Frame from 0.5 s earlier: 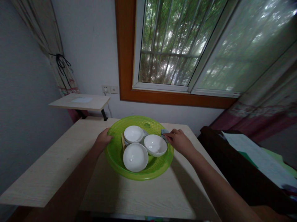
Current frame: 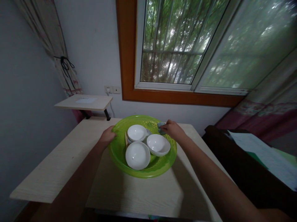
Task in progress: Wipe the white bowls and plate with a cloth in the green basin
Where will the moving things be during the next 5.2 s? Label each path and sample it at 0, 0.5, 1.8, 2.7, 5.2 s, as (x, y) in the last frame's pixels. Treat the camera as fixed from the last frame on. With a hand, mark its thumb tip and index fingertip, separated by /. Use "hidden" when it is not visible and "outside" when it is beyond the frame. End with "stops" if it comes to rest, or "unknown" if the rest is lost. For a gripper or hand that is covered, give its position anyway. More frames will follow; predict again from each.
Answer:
small blue-grey cloth: (161, 128) (168, 134) (166, 131) (169, 135) (151, 162)
right hand: (163, 129)/(160, 127) (169, 137)/(167, 137) (167, 135)/(166, 135) (170, 139)/(168, 137) (156, 164)/(155, 165)

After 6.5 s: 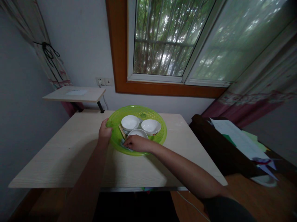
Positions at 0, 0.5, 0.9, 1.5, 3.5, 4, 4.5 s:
small blue-grey cloth: (125, 144) (139, 147) (126, 144) (133, 150) (121, 149) stops
right hand: (127, 147)/(124, 150) (142, 149)/(139, 153) (128, 156)/(123, 146) (143, 151)/(141, 148) (121, 151)/(121, 154) unknown

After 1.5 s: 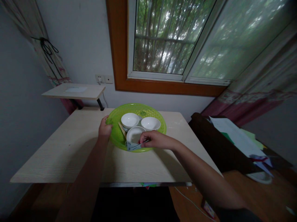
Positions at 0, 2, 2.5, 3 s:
small blue-grey cloth: (133, 146) (120, 145) stops
right hand: (142, 148)/(140, 144) (121, 147)/(120, 150) unknown

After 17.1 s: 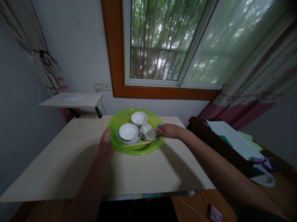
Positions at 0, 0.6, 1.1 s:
small blue-grey cloth: (159, 130) (152, 118) (156, 122)
right hand: (155, 131)/(160, 135) (152, 124)/(152, 124) (155, 129)/(156, 128)

